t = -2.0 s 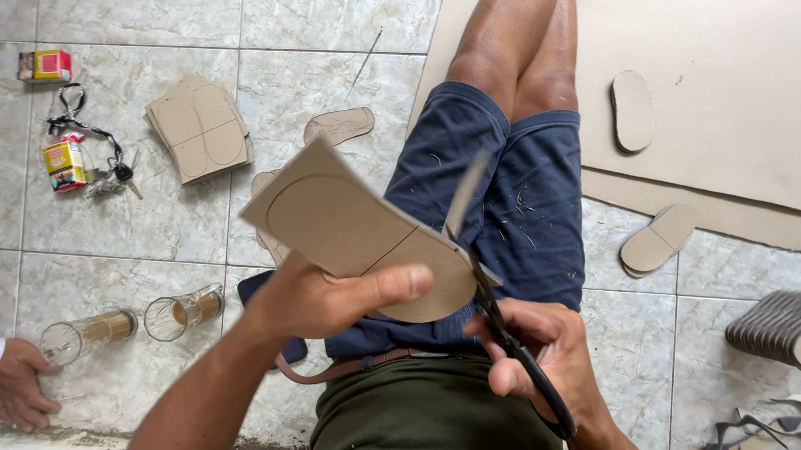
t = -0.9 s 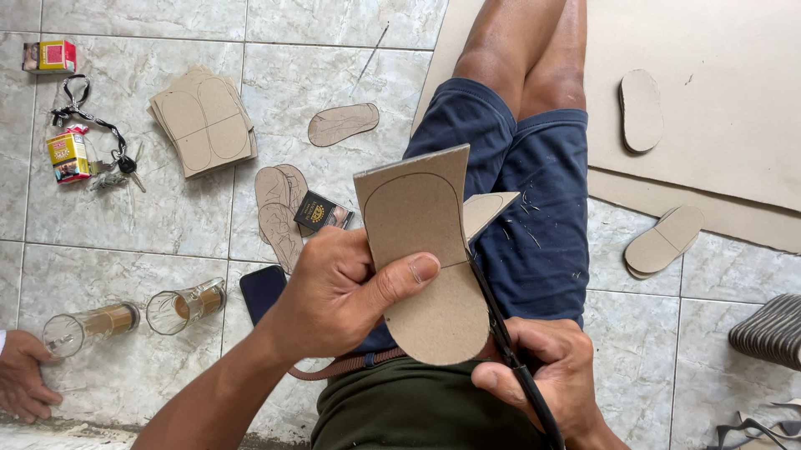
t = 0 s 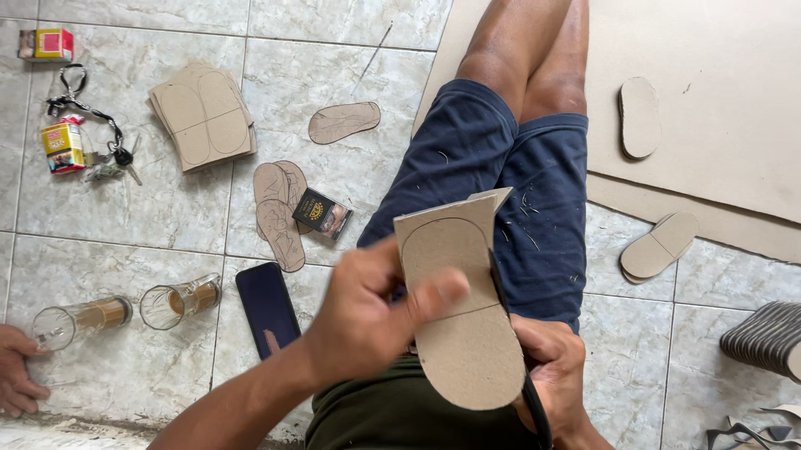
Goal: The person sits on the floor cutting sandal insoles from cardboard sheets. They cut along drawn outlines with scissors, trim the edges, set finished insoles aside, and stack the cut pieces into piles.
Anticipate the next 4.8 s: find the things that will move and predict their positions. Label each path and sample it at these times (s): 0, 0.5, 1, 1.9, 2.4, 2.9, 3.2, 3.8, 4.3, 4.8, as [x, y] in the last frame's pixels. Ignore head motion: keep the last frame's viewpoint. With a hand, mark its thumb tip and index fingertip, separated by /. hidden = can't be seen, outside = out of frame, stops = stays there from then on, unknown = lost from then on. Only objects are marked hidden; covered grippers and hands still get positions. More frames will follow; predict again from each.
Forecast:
black scissors: [528, 381] [506, 304] [507, 345] [501, 337] [506, 319] [509, 323] [512, 325] [510, 330] [501, 332] [534, 331]
cardboard insole: [461, 306] [471, 336] [464, 359] [408, 355] [399, 280] [393, 290] [391, 296] [385, 278] [380, 251] [396, 267]
cardboard piece with insole outline: [493, 200] [475, 213] [457, 229] [464, 225] [489, 196] [480, 206] [477, 212] [471, 220] [465, 219] [474, 216]
left hand: [457, 295]/[471, 292] [463, 298]/[479, 286] [458, 311]/[479, 306] [448, 314]/[471, 322] [478, 293]/[470, 271] [452, 276]/[475, 284] [450, 282]/[471, 288] [443, 292]/[448, 290] [433, 290]/[430, 292] [453, 275]/[453, 243]
right hand: [481, 362]/[476, 327] [474, 362]/[470, 315] [483, 357]/[474, 314] [474, 366]/[480, 347] [479, 348]/[481, 319] [496, 357]/[480, 318] [505, 361]/[478, 314] [507, 374]/[472, 311] [502, 389]/[470, 330] [508, 375]/[496, 333]

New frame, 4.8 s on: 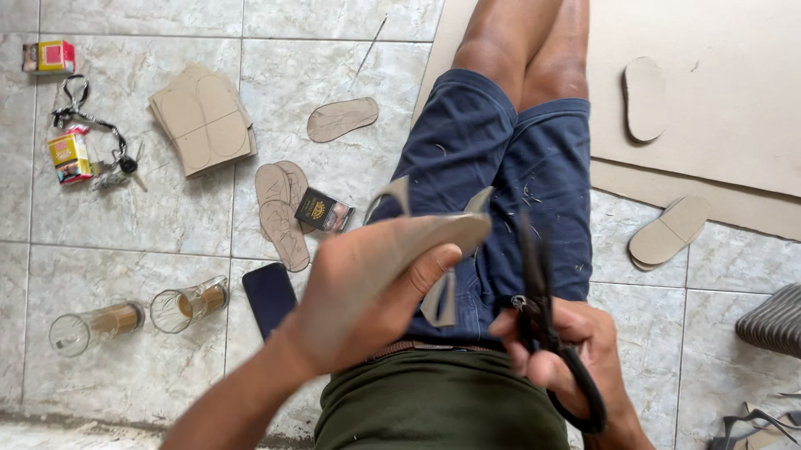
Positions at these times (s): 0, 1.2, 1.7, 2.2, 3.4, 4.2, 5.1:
black scissors: [541, 323] [570, 268] [636, 295] [633, 285] [524, 329] [514, 325] [506, 321]
cardboard insole: [394, 262] [493, 261] [563, 260] [672, 239] stops
cardboard piece with insole outline: [473, 207] [443, 200] [453, 229] [448, 267] [468, 308] [456, 325] [411, 336]
left hand: [453, 268]/[452, 236] [482, 261]/[497, 234] [455, 243]/[457, 182] [419, 270]/[437, 250] [463, 261]/[479, 254] [453, 269]/[468, 271] [450, 283]/[451, 292]
right hand: [515, 367]/[502, 325] [541, 275]/[528, 280] [590, 304]/[595, 302] [607, 279]/[594, 292] [478, 315]/[474, 260] [484, 326]/[472, 292] [478, 343]/[478, 325]

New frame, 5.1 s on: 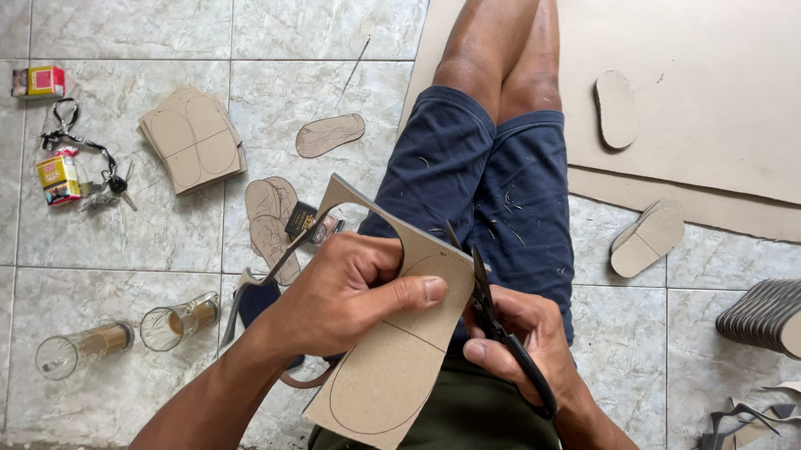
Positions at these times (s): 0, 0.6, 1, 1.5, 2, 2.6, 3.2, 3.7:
black scissors: [492, 323] [494, 308] [493, 305] [493, 311] [489, 321] [490, 324] [498, 339] [520, 359]
cardboard piece with insole outline: [398, 337] [382, 264] [380, 278] [379, 257] [373, 245] [386, 204] [408, 243] [438, 280]
left hand: [435, 286]/[437, 296] [460, 299]/[455, 271] [433, 263]/[451, 277] [430, 262]/[435, 276] [428, 273]/[421, 286] [400, 229]/[403, 246] [412, 259]/[419, 276] [438, 294]/[451, 310]
right hand: [466, 345]/[466, 329] [472, 338]/[464, 294] [489, 341]/[457, 289] [484, 339]/[458, 298] [493, 358]/[455, 294] [477, 362]/[468, 328] [465, 350]/[478, 343] [476, 347]/[474, 318]

